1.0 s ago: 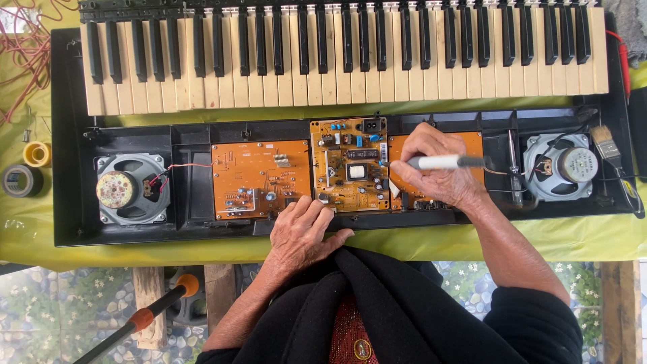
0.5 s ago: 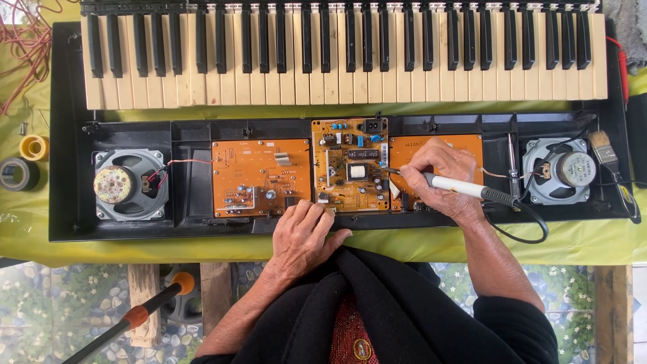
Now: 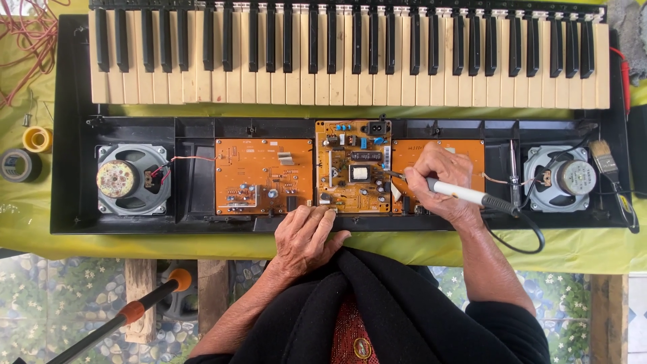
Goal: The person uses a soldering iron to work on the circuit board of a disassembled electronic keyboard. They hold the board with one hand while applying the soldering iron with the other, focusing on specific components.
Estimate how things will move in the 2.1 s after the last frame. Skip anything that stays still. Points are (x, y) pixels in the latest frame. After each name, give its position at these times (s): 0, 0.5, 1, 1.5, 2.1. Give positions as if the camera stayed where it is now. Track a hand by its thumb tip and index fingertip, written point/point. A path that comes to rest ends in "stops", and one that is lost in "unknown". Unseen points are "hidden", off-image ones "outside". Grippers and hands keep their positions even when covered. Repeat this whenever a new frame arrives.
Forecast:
white-handled soldering iron: (452, 190) (455, 198) (466, 194) (462, 183) (411, 183)
right hand: (407, 166)/(422, 185) (411, 172)/(424, 191) (422, 167)/(434, 186) (412, 157)/(426, 175) (367, 158)/(382, 175)

